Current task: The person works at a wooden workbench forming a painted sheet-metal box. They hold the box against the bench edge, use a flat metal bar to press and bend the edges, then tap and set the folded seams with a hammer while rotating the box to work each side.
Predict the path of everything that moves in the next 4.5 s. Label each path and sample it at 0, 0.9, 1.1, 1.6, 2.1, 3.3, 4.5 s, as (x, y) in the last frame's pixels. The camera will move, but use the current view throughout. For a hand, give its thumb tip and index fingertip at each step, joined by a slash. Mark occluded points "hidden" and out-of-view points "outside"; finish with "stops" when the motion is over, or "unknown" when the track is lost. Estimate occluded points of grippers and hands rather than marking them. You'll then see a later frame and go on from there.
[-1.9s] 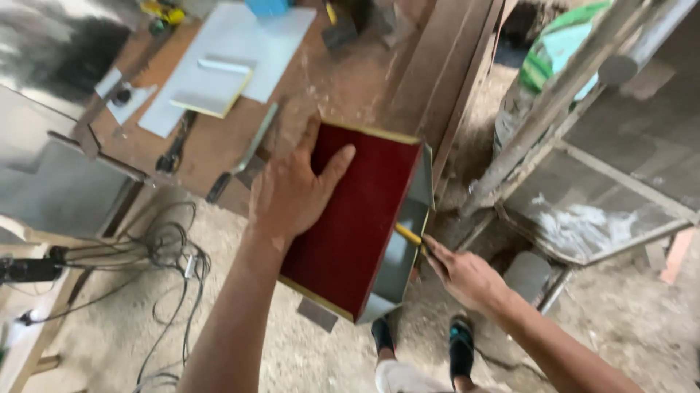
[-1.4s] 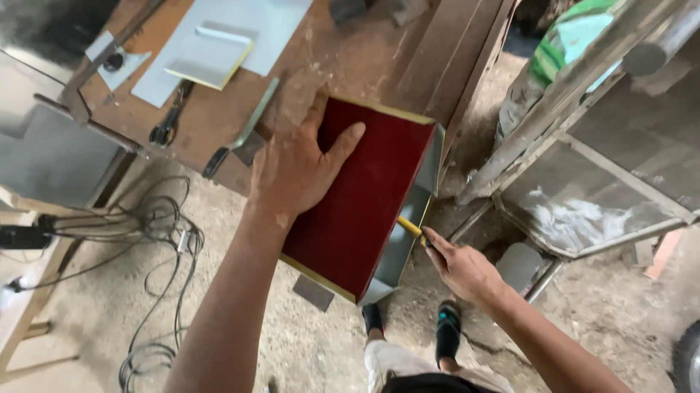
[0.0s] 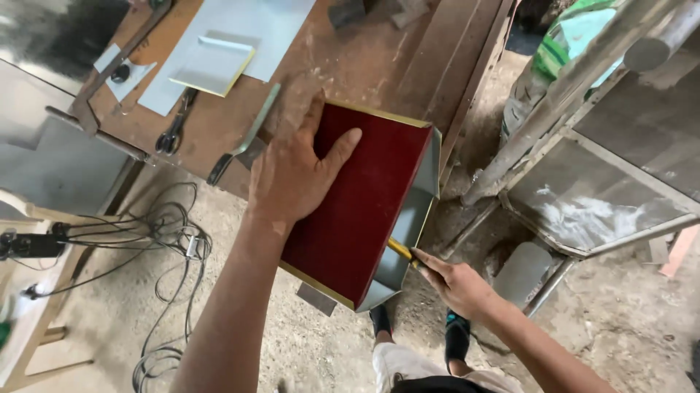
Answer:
yellow-handled hammer: (400, 250) (399, 251) (400, 251) (394, 257) (391, 259) (394, 277) (391, 278)
right hand: (424, 272)/(415, 244) (416, 270)/(433, 275) (415, 273)/(433, 279) (412, 275)/(428, 280) (414, 286)/(428, 284) (416, 294)/(434, 296) (426, 311)/(431, 304)

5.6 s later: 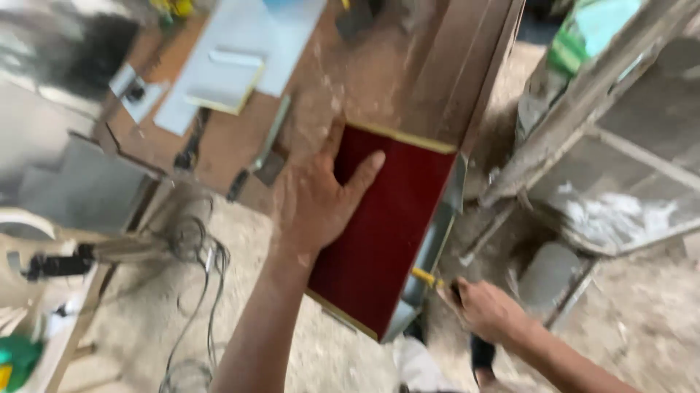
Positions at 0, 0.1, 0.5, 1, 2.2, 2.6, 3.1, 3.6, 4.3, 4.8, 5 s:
red and yellow sheet-metal box: (383, 229) (376, 221) (316, 190) (313, 207) (312, 216) (344, 216) (381, 244) (372, 242) (356, 211) (385, 248) (366, 259)
yellow-handled hammer: (423, 276) (417, 269) (527, 294) (506, 329) (505, 279) (447, 270) (449, 257) (423, 264) (478, 224) (503, 207) (500, 205)
left hand: (380, 154)/(333, 107) (368, 148)/(324, 104) (238, 189)/(238, 174) (229, 230)/(239, 222) (238, 196)/(221, 179) (383, 235)/(333, 174) (387, 189)/(354, 128) (378, 188)/(331, 129) (262, 188)/(259, 159) (288, 291)/(298, 278) (257, 253)/(272, 242)
right hand: (447, 292)/(461, 292) (454, 294)/(465, 294) (526, 353)/(535, 357) (497, 382)/(514, 391) (526, 336)/(537, 334) (479, 323)/(498, 323) (469, 299)/(488, 301) (442, 292)/(463, 290) (469, 278)/(475, 275) (450, 262)/(466, 264) (446, 261)/(464, 266)

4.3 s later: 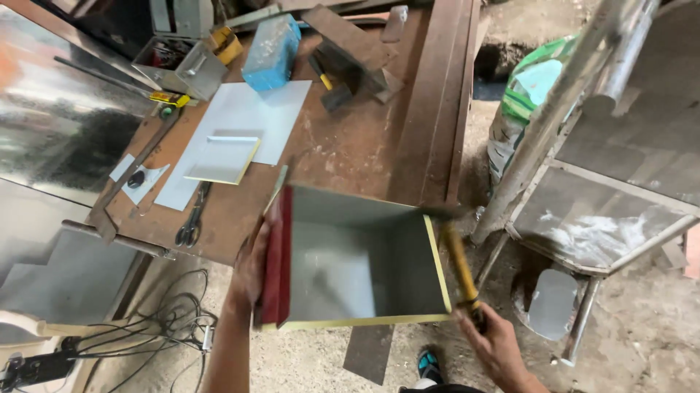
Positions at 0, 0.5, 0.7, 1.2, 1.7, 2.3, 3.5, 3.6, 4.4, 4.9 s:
red and yellow sheet-metal box: (352, 262) (377, 295) (363, 308) (361, 298) (340, 274) (354, 314) (336, 295) (335, 292) (353, 284) (358, 280)
yellow-handled hammer: (459, 265) (478, 249) (475, 247) (465, 248) (411, 197) (391, 204) (411, 285) (407, 278) (411, 270) (413, 266)
left hand: (267, 246)/(262, 221) (281, 351)/(291, 337) (253, 313)/(265, 300) (312, 261)/(310, 256) (301, 321)/(272, 298) (358, 290)/(315, 211) (387, 268)/(323, 208) (386, 266)/(321, 206) (405, 255)/(334, 194) (406, 255)/(336, 193)
right hand: (459, 316)/(463, 313) (440, 303)/(454, 303) (437, 302)/(453, 305) (437, 305)/(471, 278) (415, 268)/(423, 264) (425, 272)/(421, 259) (435, 308)/(448, 306) (429, 301)/(445, 299) (438, 291)/(449, 283) (442, 282)/(452, 283)

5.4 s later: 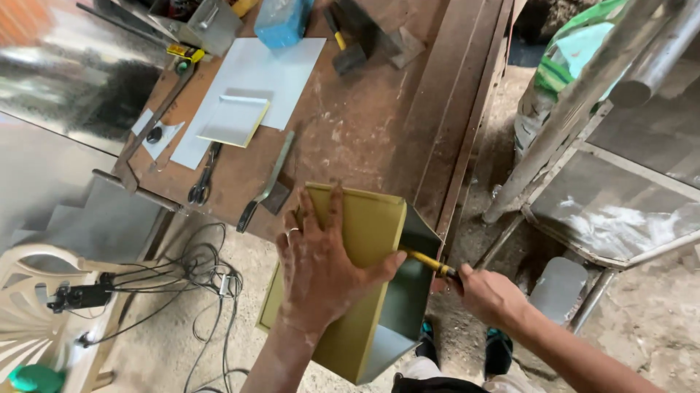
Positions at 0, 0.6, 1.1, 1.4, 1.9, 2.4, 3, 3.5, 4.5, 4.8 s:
red and yellow sheet-metal box: (350, 281) (350, 281) (349, 278) (349, 276) (353, 278) (358, 271) (357, 265) (355, 260) (356, 268) (353, 258)
yellow-handled hammer: (425, 260) (423, 264) (420, 270) (417, 273) (417, 284) (414, 285) (409, 295) (407, 298) (405, 317) (401, 314)
left hand: (401, 254)/(329, 183) (404, 251)/(333, 179) (402, 248)/(333, 180) (404, 244)/(333, 177) (405, 246)/(338, 179) (406, 242)/(338, 173) (408, 238)/(340, 174) (409, 236)/(338, 167) stops
right hand: (455, 283)/(467, 281) (450, 282)/(457, 282) (448, 286)/(459, 289) (444, 289)/(456, 289) (441, 297)/(456, 299) (437, 303)/(454, 303) (435, 314)/(451, 311) (430, 314)/(446, 312) (430, 330)/(448, 328) (433, 331)/(445, 331)

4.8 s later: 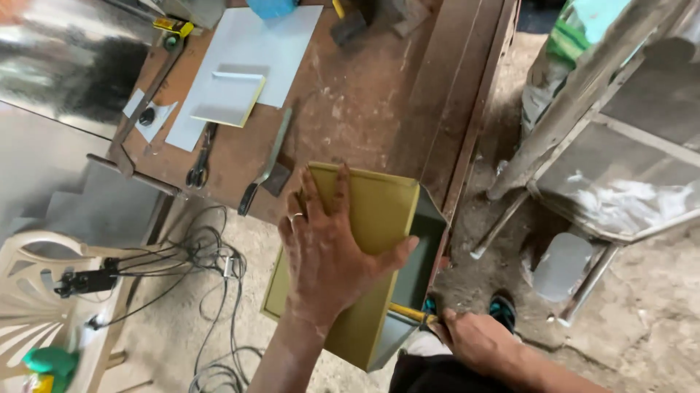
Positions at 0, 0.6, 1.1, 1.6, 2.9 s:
yellow-handled hammer: (407, 312) (409, 307) (408, 311) (409, 297) (420, 255)
right hand: (440, 332)/(452, 331) (439, 325)/(454, 325) (437, 326)/(454, 324) (444, 321)/(451, 316) (447, 276)/(466, 279)

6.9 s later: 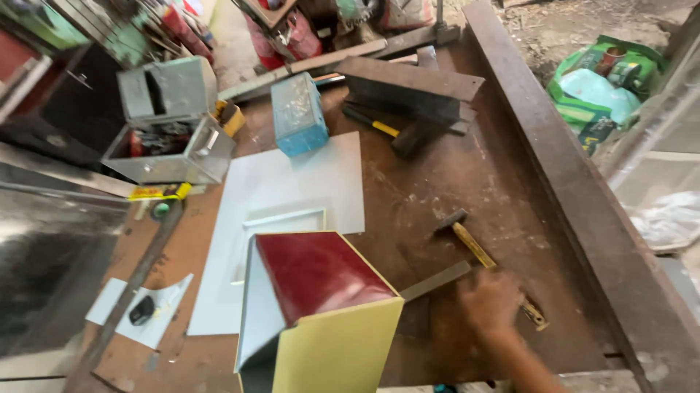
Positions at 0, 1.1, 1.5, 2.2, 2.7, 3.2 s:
red and yellow sheet-metal box: hidden (494, 312) (559, 333) (635, 333) (648, 348) (662, 325)
yellow-handled hammer: (481, 257) outside outside outside outside outside
right hand: (459, 284)/(478, 276) outside outside outside outside outside

